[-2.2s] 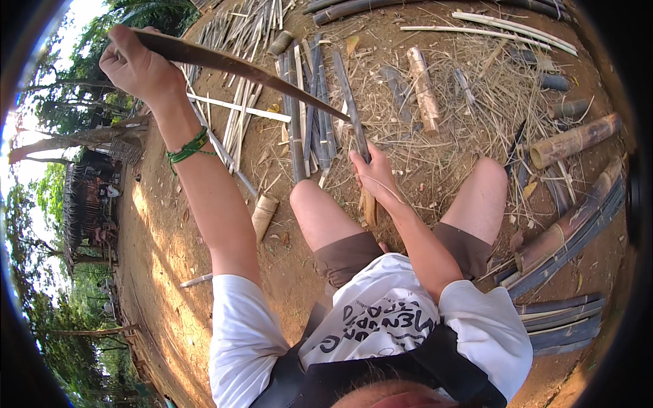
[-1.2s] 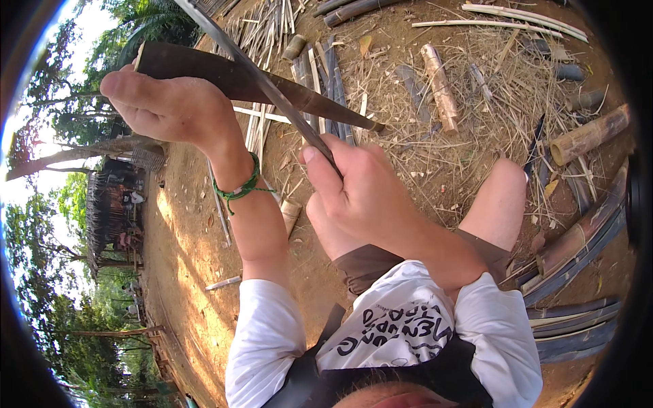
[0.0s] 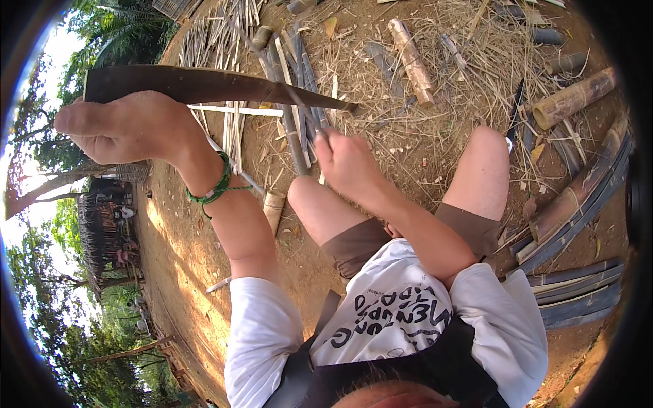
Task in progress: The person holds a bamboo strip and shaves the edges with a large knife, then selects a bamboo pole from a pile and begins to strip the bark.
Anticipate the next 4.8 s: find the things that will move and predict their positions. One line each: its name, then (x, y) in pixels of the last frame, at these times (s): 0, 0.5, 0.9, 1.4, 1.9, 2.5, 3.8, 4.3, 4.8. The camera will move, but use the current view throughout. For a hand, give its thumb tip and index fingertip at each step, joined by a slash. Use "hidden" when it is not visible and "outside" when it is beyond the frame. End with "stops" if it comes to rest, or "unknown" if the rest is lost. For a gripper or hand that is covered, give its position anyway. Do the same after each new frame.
dark purplish bamboo strip: (230, 87) (238, 86) (244, 63) (217, 85) (269, 21) outside (208, 124) stops
large knife with wooden handle: (314, 122) (356, 129) (378, 133) (380, 133) (336, 19) (388, 0) (361, 148) (322, 135) (368, 141)
left hand: (59, 122)/(111, 113) (64, 118)/(107, 103) (57, 97)/(92, 81) (72, 115)/(100, 94) outside (256, 134)/(290, 107) (208, 110)/(230, 120) (202, 108)/(221, 118) (205, 104)/(222, 117)
right hand: (315, 140)/(319, 145) (355, 135)/(359, 145) (385, 138)/(387, 144) (379, 139)/(387, 140) (307, 52)/(318, 36) outside (362, 167)/(367, 170) (344, 158)/(351, 164) (377, 157)/(384, 163)

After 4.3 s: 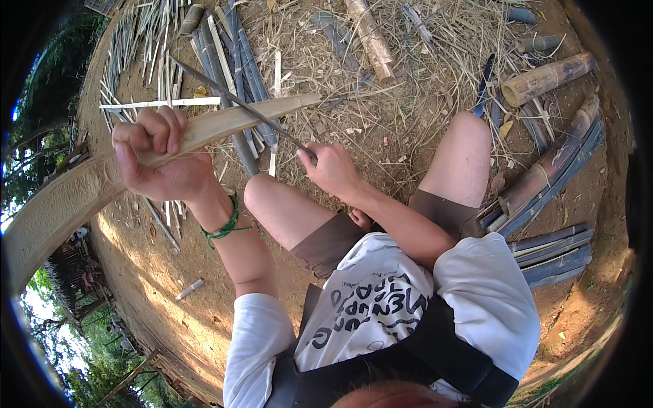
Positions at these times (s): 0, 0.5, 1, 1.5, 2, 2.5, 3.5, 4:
dark purplish bamboo strip: (128, 163) (122, 162) (132, 177) (114, 170) (124, 171) (119, 147) (112, 136) (106, 108)
large knife with wooden handle: (273, 128) (324, 125) (325, 133) (317, 135) (310, 137) (323, 128) (335, 142) (337, 125)
left hand: (114, 144)/(142, 149) (116, 137)/(143, 147) (133, 155)/(157, 162) (114, 146)/(143, 151) (120, 149)/(149, 156) (122, 120)/(151, 134) (84, 164)/(128, 125) (58, 118)/(88, 92)
right hand: (302, 153)/(311, 158) (337, 144)/(345, 149) (333, 146)/(339, 149) (323, 145)/(328, 148) (319, 156)/(324, 164) (332, 144)/(338, 149) (343, 157)/(347, 158) (338, 139)/(345, 154)

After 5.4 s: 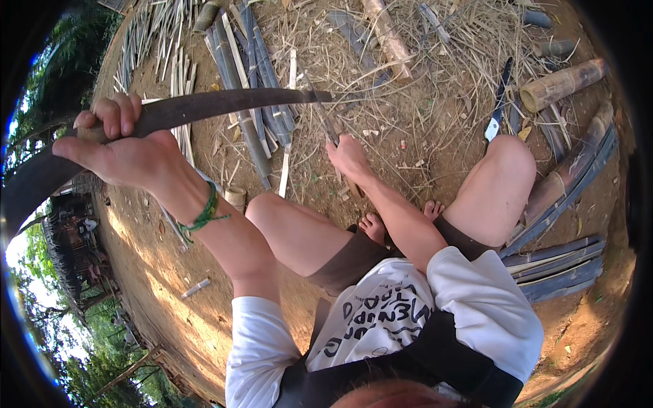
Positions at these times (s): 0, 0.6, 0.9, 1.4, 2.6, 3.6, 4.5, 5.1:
dark purplish bamboo strip: (143, 119) (137, 118) (126, 114) (138, 148) (110, 158) (467, 27) (568, 286) (553, 298)
large knife with wooden handle: (330, 131) (328, 138) (330, 147) (346, 143) (362, 132) (379, 116) stops
left hand: (53, 160)/(92, 118) (53, 147)/(94, 124) (56, 128)/(91, 115) (62, 203)/(92, 157) (39, 218)/(63, 183) (89, 39)/(109, 27) (464, 85)/(460, 81) (427, 152)/(425, 143)
right hand: (329, 145)/(337, 155) (326, 154)/(335, 161) (328, 163)/(336, 167) (348, 157)/(357, 159) (371, 144)/(378, 144) (577, 163)/(591, 163) (508, 298)/(509, 306) (498, 300)/(498, 309)

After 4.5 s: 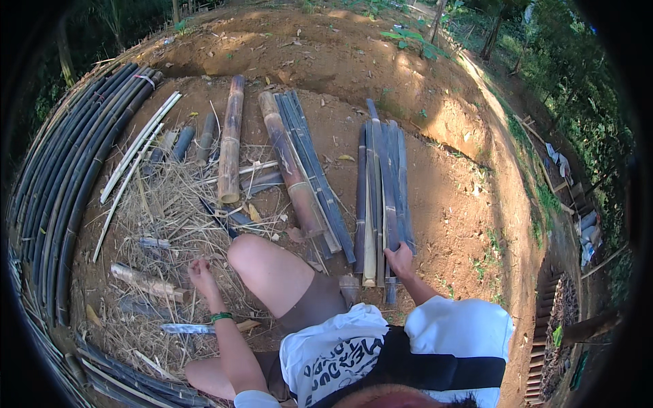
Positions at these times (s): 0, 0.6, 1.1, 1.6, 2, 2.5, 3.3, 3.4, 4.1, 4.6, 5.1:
dark purplish bamboo strip: (386, 178) (400, 191) (394, 198) (394, 210) (393, 197) (387, 195) (361, 172) (348, 163) (286, 130) (243, 102) (247, 138)
left hand: (200, 257)/(197, 258) (247, 305)/(240, 304) (245, 314)/(238, 314) (247, 319)/(238, 313) (248, 313)/(240, 308) (249, 312)/(243, 311) (232, 307)/(227, 307) (224, 303)/(218, 303) (221, 225)/(215, 220) (256, 210)/(234, 210) (249, 270)/(224, 267)
right hand: (387, 249)/(398, 245) (393, 255)/(404, 253) (388, 258)/(398, 256) (385, 267)/(399, 264) (383, 264)/(397, 261) (381, 254)/(391, 253) (356, 241)/(370, 234) (344, 231)/(358, 225) (300, 211)/(301, 198) (299, 113)/(294, 106) (285, 43)/(268, 68)

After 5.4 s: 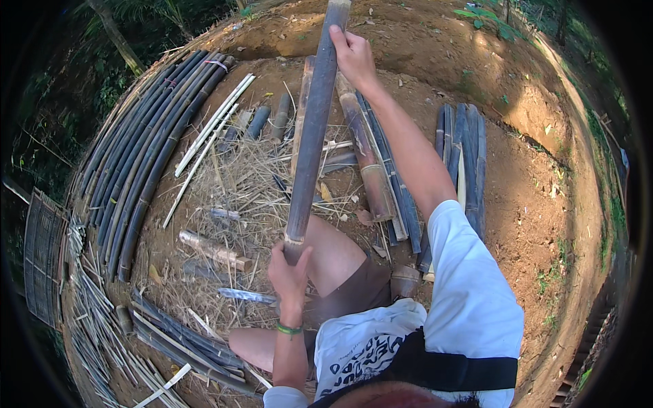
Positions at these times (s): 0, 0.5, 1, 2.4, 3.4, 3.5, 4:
dark purplish bamboo strip: (314, 128) (309, 127) (275, 164) (218, 253) (246, 259) (246, 266) (227, 280)
left hand: (309, 250)/(285, 244) (318, 241)/(297, 238) (277, 237)/(279, 236) (289, 297)/(286, 301) (312, 295)/(309, 293) (313, 297)/(310, 295) (284, 310)/(283, 306)
right hand: (337, 27)/(337, 50) (315, 114)/(324, 127) (269, 124)/(266, 141) (214, 242)/(213, 246) (251, 257)/(246, 257) (253, 262)/(247, 261) (230, 270)/(229, 273)

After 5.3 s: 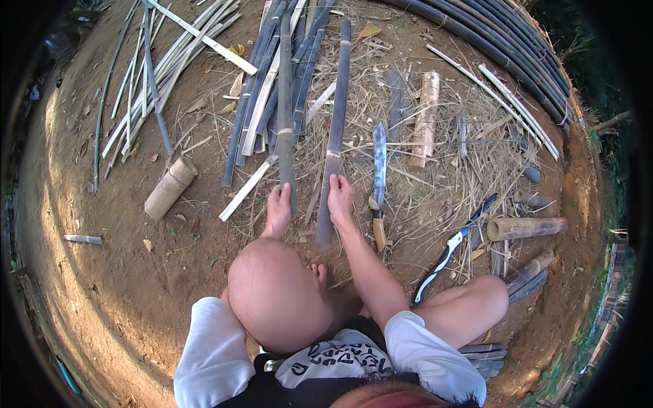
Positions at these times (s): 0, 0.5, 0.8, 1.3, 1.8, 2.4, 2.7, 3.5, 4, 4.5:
dark purplish bamboo strip: (337, 128) (301, 122) (300, 125) (303, 131) (302, 124) (277, 76) (263, 72) (269, 56) stops
gray-green bamboo strip: (285, 112) (284, 125) (285, 128) (287, 135) (283, 128) (262, 77) (249, 67) (256, 58) stops
left hand: (285, 184)/(289, 186) (290, 213)/(292, 204) (292, 213)/(293, 205) (292, 215)/(292, 206) (307, 220)/(299, 210) (271, 139)/(269, 138) (253, 121)/(234, 114) (344, 142)/(342, 115) (439, 139)/(430, 115) (431, 144)/(426, 122)
right hand: (332, 175)/(329, 179) (308, 174)/(309, 178) (307, 175)/(304, 177) (308, 180)/(303, 181) (305, 184)/(306, 184) (318, 160)/(316, 161) (334, 195)/(335, 194) (455, 188)/(453, 185) (482, 129)/(481, 129) (473, 89)/(473, 88)

